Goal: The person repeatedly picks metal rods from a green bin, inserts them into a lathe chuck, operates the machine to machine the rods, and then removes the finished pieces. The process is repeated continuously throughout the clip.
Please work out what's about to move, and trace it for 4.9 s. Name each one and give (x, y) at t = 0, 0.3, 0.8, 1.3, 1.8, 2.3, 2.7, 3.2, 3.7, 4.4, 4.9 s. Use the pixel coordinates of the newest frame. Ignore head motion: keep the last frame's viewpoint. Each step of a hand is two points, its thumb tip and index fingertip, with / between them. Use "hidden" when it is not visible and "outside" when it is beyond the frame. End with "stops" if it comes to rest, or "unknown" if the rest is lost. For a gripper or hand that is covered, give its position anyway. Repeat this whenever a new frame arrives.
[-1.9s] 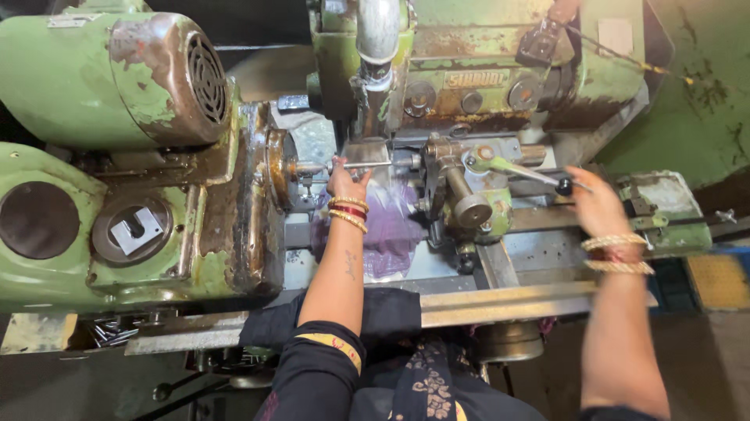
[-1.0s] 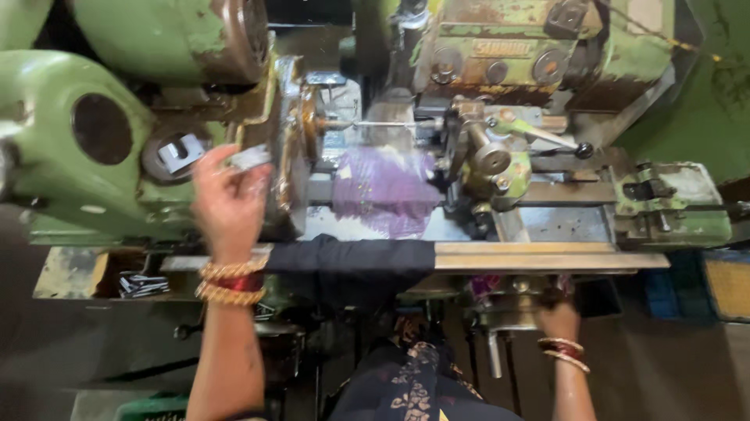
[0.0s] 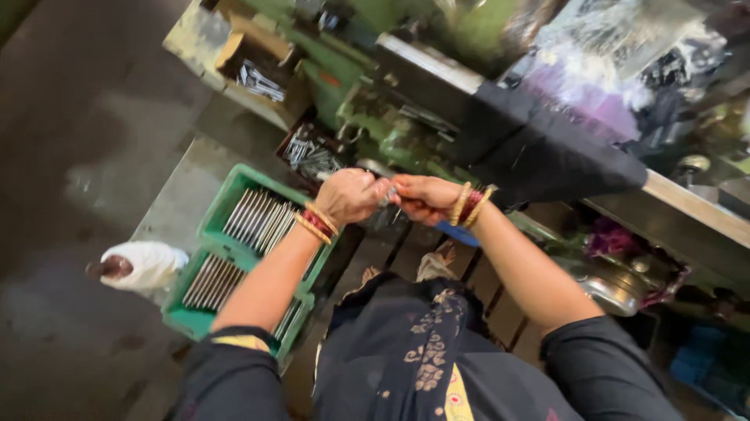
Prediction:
steel rod: (366, 189) (366, 182) (273, 227) hidden hidden hidden hidden hidden hidden hidden hidden
steel rod: hidden hidden hidden hidden (275, 304) (330, 191) (379, 202) (364, 201) (352, 210) (308, 218) (311, 226)
metal drive dog clamp: (388, 193) (367, 172) (440, 163) (453, 161) (425, 174) (391, 167) (389, 162) (387, 192) (378, 232) (309, 215) (313, 223)
small hex key: hidden hidden hidden hidden hidden (395, 215) (399, 212) hidden hidden (491, 200) (486, 202)
left hand: (383, 190)/(384, 178) (382, 174)/(365, 166) (275, 228)/(278, 214) (269, 298)/(270, 293) (284, 303)/(279, 295) (335, 194)/(330, 173) (390, 174)/(389, 156) (395, 210)/(391, 192) (398, 224)/(380, 223) (327, 200)/(309, 219) (332, 206)/(312, 226)
right hand: (392, 187)/(394, 199) (379, 159)/(375, 164) (455, 161)/(453, 167) (467, 165)/(465, 173) (437, 175)/(436, 182) (407, 171)/(403, 182) (414, 165)/(409, 176) (395, 192)/(402, 214) (386, 212)/(393, 240) (485, 197)/(475, 204) (481, 199)/(471, 208)

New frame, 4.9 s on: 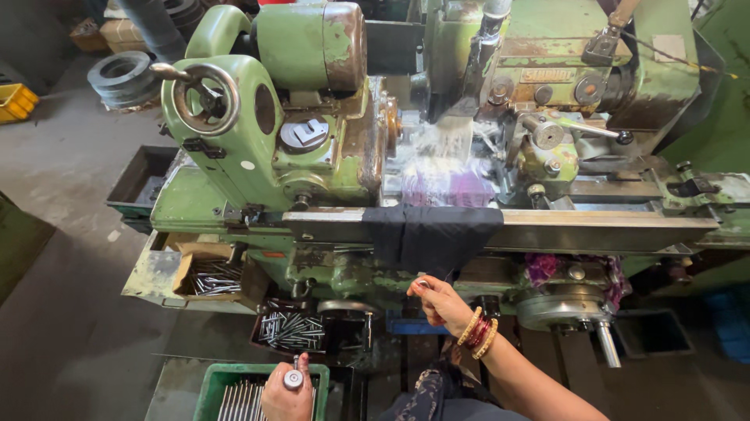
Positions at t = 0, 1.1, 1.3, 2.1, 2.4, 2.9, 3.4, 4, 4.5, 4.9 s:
steel rod: (293, 382) (298, 384) (298, 385) (310, 378) (314, 380) (338, 366) (419, 237) (470, 138) (465, 132) (463, 133)
metal drive dog clamp: (293, 379) (299, 381) (298, 381) (311, 375) (315, 377) (339, 364) (417, 241) (451, 123) stops
small hex key: (422, 284) (424, 289) (425, 286) (433, 292) (437, 297) (436, 303) hidden hidden hidden hidden
left hand: (305, 354)/(294, 382) (310, 359)/(297, 384) (310, 359)/(298, 384) (322, 356)/(308, 380) (326, 359)/(312, 382) (351, 350)/(336, 369) (434, 235)/(410, 247) (457, 118)/(459, 121) (452, 122)/(452, 125) (452, 125)/(454, 127)
right hand: (417, 284)/(415, 295) (419, 289)/(417, 299) (420, 288)/(418, 298) (428, 293)/(426, 302) (431, 298)/(430, 307) (429, 305)/(428, 314) (462, 219)/(459, 220) (618, 129)/(617, 122) (618, 139)/(617, 133) (617, 140)/(618, 134)

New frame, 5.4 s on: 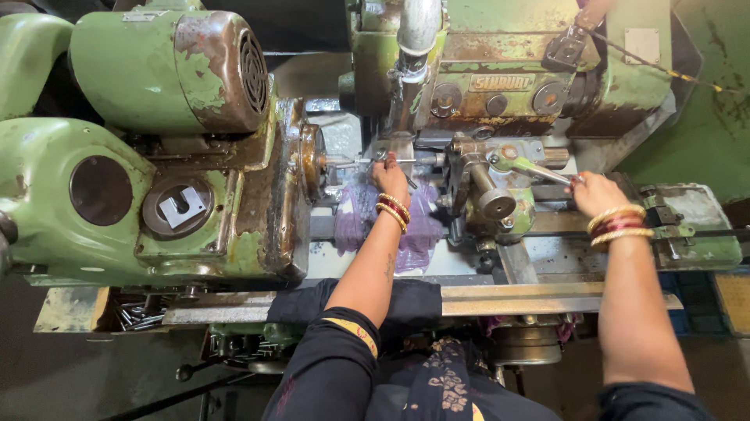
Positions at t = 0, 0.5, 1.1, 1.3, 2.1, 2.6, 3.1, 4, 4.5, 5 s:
steel rod: (389, 161) (395, 165) (387, 175) (388, 172) (384, 174) hidden hidden outside outside outside
steel rod: (400, 172) (390, 182) (386, 163) (387, 161) (386, 163) (384, 162) (384, 162) hidden hidden hidden
metal drive dog clamp: (381, 157) (369, 171) (359, 161) (359, 161) (357, 164) (355, 163) (355, 163) hidden hidden hidden
metal drive dog clamp: (360, 163) (370, 158) hidden hidden hidden hidden hidden (250, 418) outside (308, 353)
left hand: (390, 151)/(393, 154) (377, 144)/(384, 149) (361, 149)/(371, 147) (363, 148)/(371, 148) (363, 153)/(365, 151) (410, 171)/(408, 172) (367, 207)/(337, 187) outside/(234, 417) outside/(224, 418) outside
right hand: (575, 181)/(572, 183) (575, 178)/(576, 180) (580, 174)/(578, 172) (572, 188)/(573, 190) (579, 193)/(575, 180) (717, 308)/(717, 304) (581, 311)/(579, 298) (258, 398)/(264, 406) outside (325, 343)/(327, 346)

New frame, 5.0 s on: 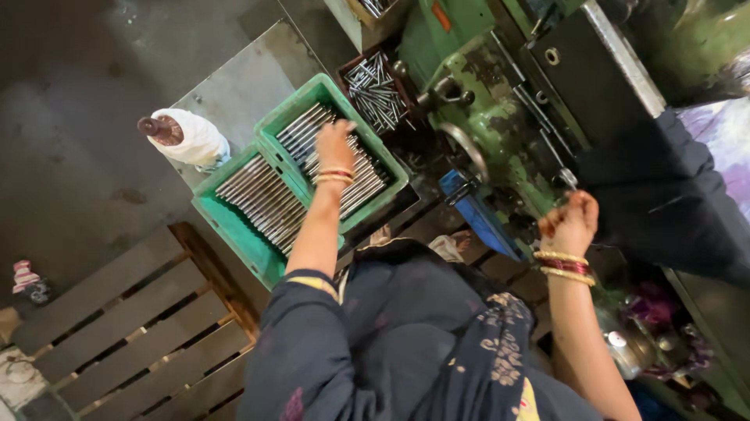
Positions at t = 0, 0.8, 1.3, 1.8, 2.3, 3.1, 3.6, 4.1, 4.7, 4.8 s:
steel rod: hidden hidden (296, 226) (389, 154) (453, 187) (427, 173) (392, 171) (364, 178) (364, 185) (365, 186)
metal drive dog clamp: (567, 178) (561, 176) (542, 175) (495, 155) (469, 153) (456, 201) (397, 168) (368, 176) (366, 182) (368, 183)
small hex key: hidden (546, 238) (532, 232) hidden hidden hidden (538, 177) (561, 200) (571, 215) (574, 217)
left hand: (344, 136)/(350, 124) (298, 227)/(298, 221) (308, 226)/(306, 213) (405, 148)/(408, 129) (477, 154)/(479, 145) (463, 197)/(451, 190) (419, 160)/(396, 170) (386, 167)/(368, 178) (386, 173)/(365, 184) (388, 174)/(367, 185)
right hand: (581, 186)/(574, 190) (573, 192)/(561, 197) (555, 187)/(545, 193) (508, 162)/(499, 169) (505, 159)/(496, 166) (453, 198)/(465, 218) (542, 177)/(531, 181) (569, 195)/(557, 200) (570, 210)/(558, 213) (571, 213)/(559, 216)

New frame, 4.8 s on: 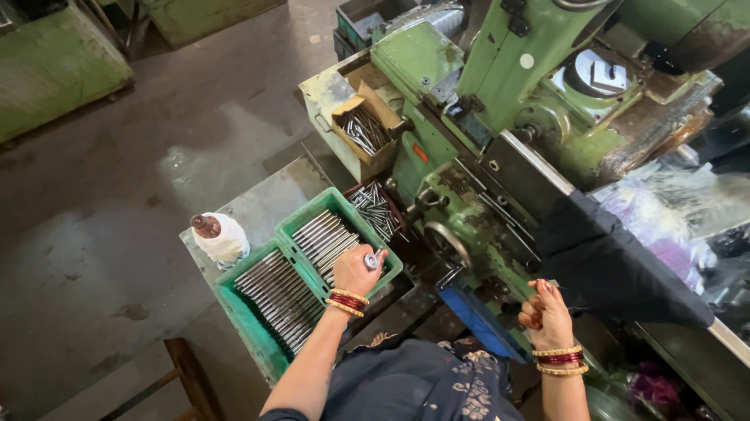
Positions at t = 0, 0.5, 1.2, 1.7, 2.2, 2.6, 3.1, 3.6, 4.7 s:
steel rod: hidden hidden hidden hidden (731, 192) (731, 192) (731, 192) (710, 196) (712, 198)
steel rod: (368, 263) (372, 261) (371, 260) (373, 261) (392, 260) (457, 271) outside (729, 215) (732, 198)
metal drive dog clamp: (370, 261) (375, 259) (374, 258) (376, 258) (396, 259) (462, 270) outside (744, 191) (734, 167)
left hand: (387, 253)/(369, 263) (391, 253)/(372, 262) (389, 253)/(370, 263) (390, 255)/(372, 263) (407, 258)/(390, 265) (466, 276)/(445, 276) outside (725, 194)/(718, 195) (721, 173)/(715, 182)
right hand: (543, 282)/(535, 286) (547, 287)/(539, 291) (539, 281)/(531, 285) (537, 282)/(530, 286) (540, 294)/(531, 297) (531, 305)/(523, 308) outside outside outside

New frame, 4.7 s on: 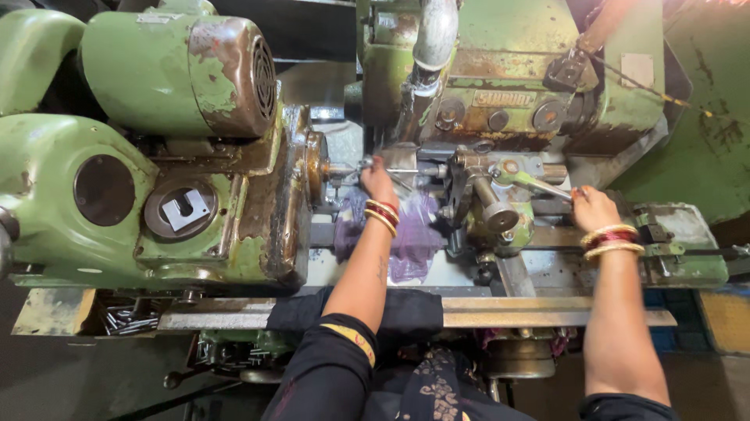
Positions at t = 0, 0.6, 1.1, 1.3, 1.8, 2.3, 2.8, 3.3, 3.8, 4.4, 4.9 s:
steel rod: (391, 171) (390, 196) (388, 190) (388, 188) (392, 182) (392, 181) (390, 182) (349, 210) (270, 265) (265, 420) outside
metal drive dog clamp: (362, 172) hidden hidden hidden hidden hidden hidden hidden (260, 274) outside outside
left hand: (378, 152)/(383, 158) (372, 166)/(376, 174) (370, 164)/(379, 169) (368, 165)/(378, 166) (366, 164)/(377, 162) (365, 164)/(374, 162) (370, 163)/(375, 164) (433, 200)/(427, 199) (283, 267)/(265, 246) (271, 413)/(251, 405) outside
right hand: (571, 197)/(571, 200) (576, 194)/(576, 193) (577, 196)/(577, 192) (576, 195)/(576, 192) (578, 190)/(576, 191) (567, 214)/(567, 215) (645, 222)/(640, 199) (567, 313)/(575, 312) (453, 313)/(453, 311) (280, 371)/(279, 381) outside

